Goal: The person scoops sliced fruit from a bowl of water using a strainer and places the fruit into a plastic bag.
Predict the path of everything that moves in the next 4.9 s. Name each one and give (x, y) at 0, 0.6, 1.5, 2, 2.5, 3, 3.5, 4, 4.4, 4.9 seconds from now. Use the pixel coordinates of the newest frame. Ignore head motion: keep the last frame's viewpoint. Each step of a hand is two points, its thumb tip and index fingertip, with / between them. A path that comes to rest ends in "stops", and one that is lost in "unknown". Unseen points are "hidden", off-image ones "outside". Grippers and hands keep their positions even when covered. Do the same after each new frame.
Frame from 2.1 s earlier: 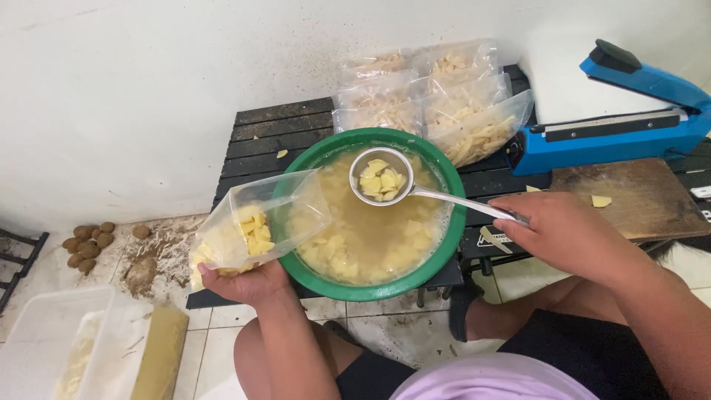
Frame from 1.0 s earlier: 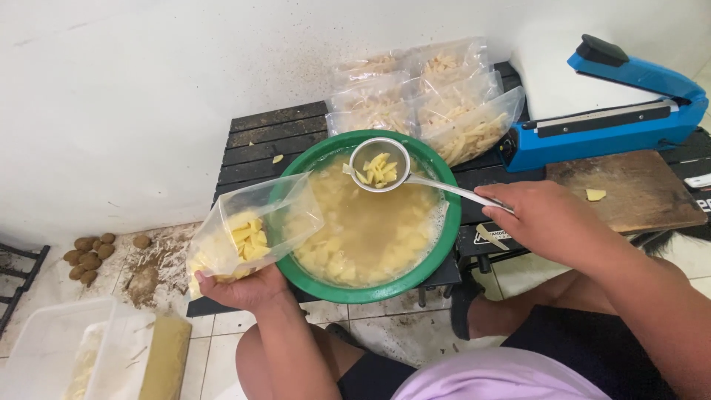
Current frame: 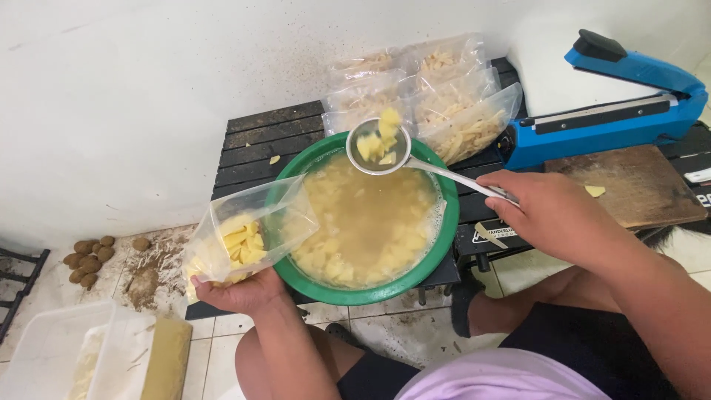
metal mesh strainer with long handle: (379, 147) (380, 157) (377, 160) (382, 169) (373, 135) (369, 110) (376, 156) (371, 162) (371, 136) (358, 113)
right hand: (490, 202)/(479, 181) (491, 206)/(478, 186) (492, 204)/(476, 180) (487, 213)/(476, 198) (489, 195)/(477, 176) (497, 186)/(482, 166) (487, 203)/(474, 186) (475, 206)/(464, 192) (484, 192)/(473, 175) (483, 189)/(469, 169)

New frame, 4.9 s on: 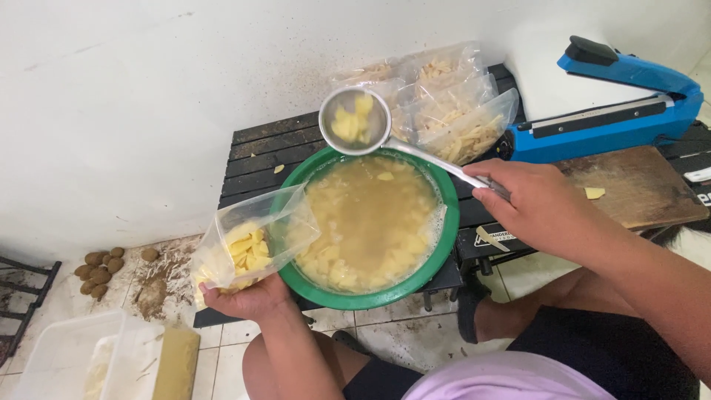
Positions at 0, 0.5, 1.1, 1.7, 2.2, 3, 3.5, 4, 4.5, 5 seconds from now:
metal mesh strainer with long handle: (355, 121) (369, 159) (373, 148) (374, 133) (376, 183) (353, 150) (361, 170) (374, 201) (376, 211) (374, 185)
right hand: (478, 191)/(465, 172) (470, 203)/(457, 191) (477, 197)/(466, 182) (487, 189)/(475, 171) (490, 221)/(475, 211) (453, 189)/(440, 177) (472, 210)/(458, 197) (489, 237)/(475, 226) (494, 241)/(477, 233) (497, 241)/(482, 220)

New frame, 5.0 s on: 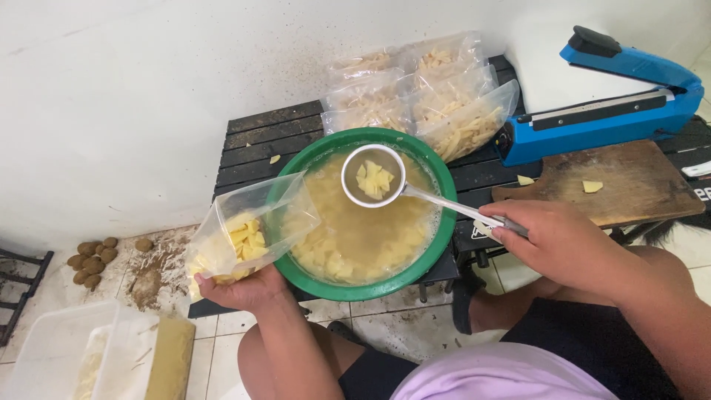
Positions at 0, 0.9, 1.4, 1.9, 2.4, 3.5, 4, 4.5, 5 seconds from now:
right hand: (497, 234)/(481, 212) (486, 245)/(475, 227) (486, 242)/(476, 222) (486, 246)/(475, 228) (486, 245)/(475, 226) (483, 249)/(472, 232) (479, 244)/(473, 224) stops

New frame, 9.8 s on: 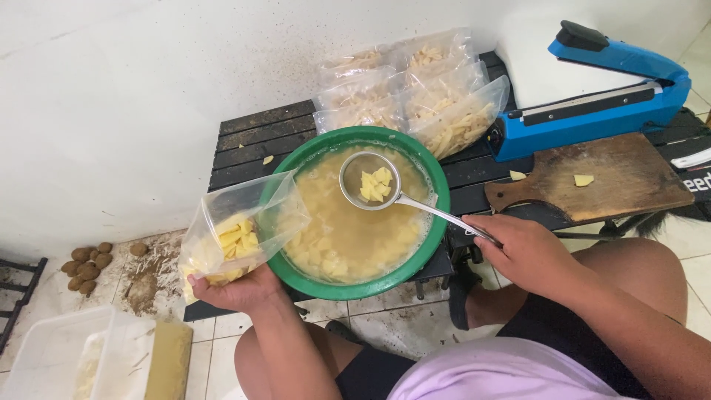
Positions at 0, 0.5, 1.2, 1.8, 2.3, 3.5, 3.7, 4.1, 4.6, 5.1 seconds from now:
metal mesh strainer with long handle: (370, 180) (369, 175) (370, 177) (369, 179) (369, 180) (233, 187) (243, 188) (253, 182) (349, 162) (381, 193)
left hand: (189, 273)/(188, 238) (191, 274)/(189, 237) (191, 270)/(187, 236) (192, 272)/(187, 238) (192, 272)/(187, 236) (179, 268)/(184, 237) (177, 268)/(184, 238) (179, 266)/(186, 239) (180, 267)/(187, 239) (209, 276)/(215, 237)
right hand: (478, 236)/(464, 219) (477, 238)/(467, 217) (476, 240)/(467, 225) (475, 243)/(467, 222) (474, 242)/(463, 227) (395, 240)/(366, 228) (402, 241)/(371, 228) (406, 240)/(380, 224) (483, 225)/(459, 204) (503, 243)/(482, 223)

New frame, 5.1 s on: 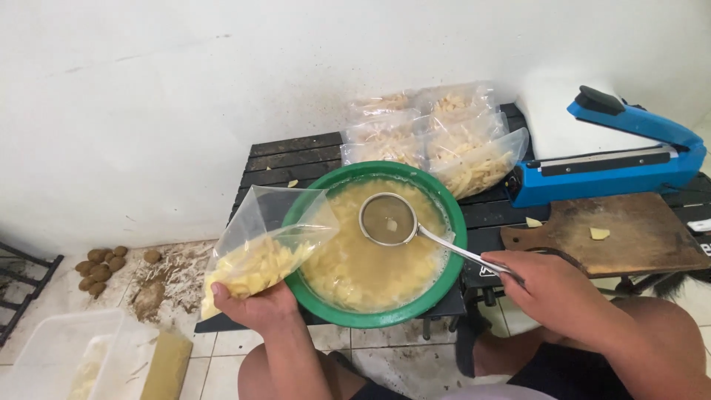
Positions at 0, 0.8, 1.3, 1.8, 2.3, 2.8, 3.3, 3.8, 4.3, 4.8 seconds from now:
metal mesh strainer with long handle: (388, 219) (429, 222) (407, 214) (378, 199) (355, 230) (359, 230) (355, 238) (369, 212) (369, 208) (370, 205)
clear plastic bag of yellow slices: (264, 243) (308, 222) (285, 221) (239, 246) stops
left hand: (217, 286)/(224, 247) (249, 247)/(267, 221) (229, 254)/(246, 222) (182, 283)/(196, 248) stops
right hand: (504, 277)/(484, 256) (538, 304)/(530, 281) (522, 291)/(509, 267) (494, 250)/(476, 228) (469, 272)/(447, 256) (474, 258)/(456, 249) (472, 261)/(459, 256) (480, 268)/(470, 252) (474, 280)/(466, 255) (475, 275)/(465, 252)

